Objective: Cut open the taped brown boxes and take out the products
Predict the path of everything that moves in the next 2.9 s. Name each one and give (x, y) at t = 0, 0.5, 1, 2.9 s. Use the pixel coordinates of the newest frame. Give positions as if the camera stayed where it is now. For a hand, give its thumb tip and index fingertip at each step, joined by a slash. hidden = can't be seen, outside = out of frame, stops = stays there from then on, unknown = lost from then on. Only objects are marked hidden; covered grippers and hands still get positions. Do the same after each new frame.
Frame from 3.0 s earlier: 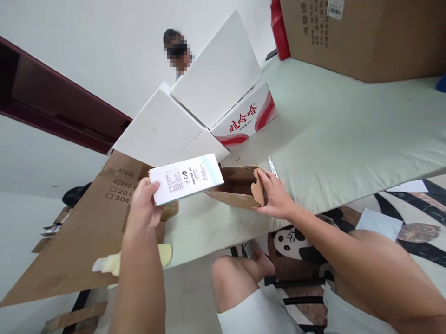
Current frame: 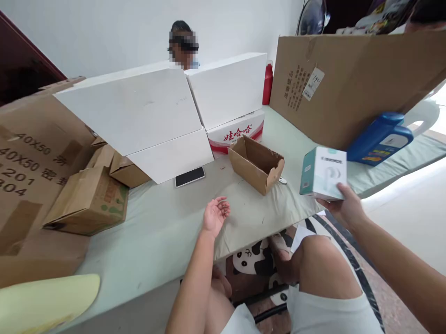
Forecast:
teal and white product box: (324, 173) (283, 142) (262, 133) hidden
open brown cardboard box with tabbed flap: (256, 164) (256, 164) (256, 164) (274, 130)
left hand: (216, 200)/(224, 201) (209, 196)/(216, 200) (202, 194)/(208, 197) (202, 195)/(205, 201)
right hand: (335, 183)/(328, 176) (289, 144)/(291, 145) (277, 137)/(276, 143) (295, 131)/(289, 132)

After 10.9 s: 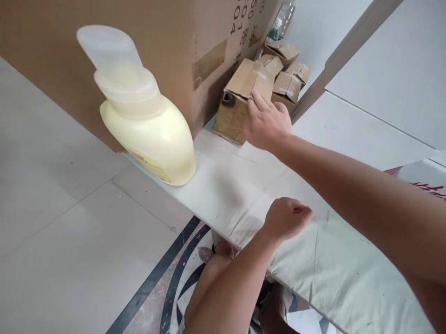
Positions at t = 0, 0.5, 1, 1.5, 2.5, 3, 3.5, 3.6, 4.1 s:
brown cardboard box with green print: (242, 100) (306, 190) (421, 269) outside outside outside outside outside outside
white utility knife: hidden hidden outside (412, 269) outside outside outside outside outside
left hand: (308, 213)/(288, 215) (247, 182)/(248, 188) (369, 227)/(360, 201) (386, 234)/(371, 204) unknown
right hand: (238, 122)/(240, 102) (359, 239)/(349, 222) outside/(418, 252) (408, 282)/(396, 269) outside outside outside outside unknown

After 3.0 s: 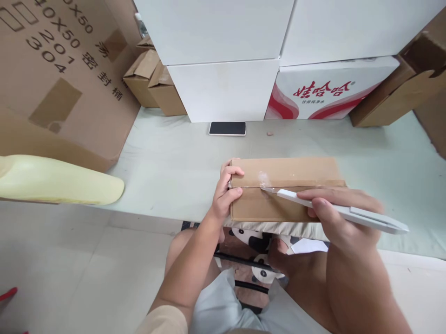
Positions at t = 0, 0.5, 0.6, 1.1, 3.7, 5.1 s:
brown cardboard box with green print: (286, 189) (286, 188) (286, 188) (290, 193) (294, 192) (268, 197)
white utility knife: (338, 209) (367, 214) (368, 215) (395, 214) hidden hidden
left hand: (242, 191)/(241, 176) (243, 190)/(243, 175) (243, 191)/(242, 176) (244, 193)/(239, 165) (234, 186)/(229, 168) (213, 182)/(231, 192)
right hand: (314, 200)/(305, 197) (332, 196)/(316, 201) (333, 198)/(320, 205) (418, 211)/(376, 205) unknown

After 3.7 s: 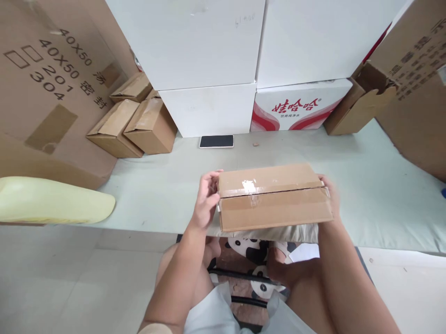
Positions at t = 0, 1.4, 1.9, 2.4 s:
brown cardboard box with green print: (273, 197) (247, 202) (249, 204) (253, 198)
left hand: (219, 195)/(216, 178) (197, 192)/(216, 201) (191, 194)/(209, 204) (189, 206)/(186, 194)

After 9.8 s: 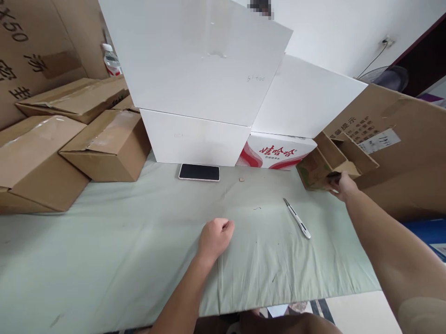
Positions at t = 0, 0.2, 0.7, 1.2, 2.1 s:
brown cardboard box with green print: (333, 162) (317, 165) stops
small taped brown cardboard box: (109, 146) (109, 146) (109, 146) (112, 150) (203, 216)
left hand: (230, 222)/(219, 230) (229, 220)/(218, 228) (212, 231)/(201, 250) (187, 240)/(163, 254) (154, 214)/(153, 201)
right hand: (328, 164)/(324, 168) (323, 172)/(315, 176) (225, 179)/(223, 179) (96, 180)/(99, 159) (276, 230)/(282, 217)

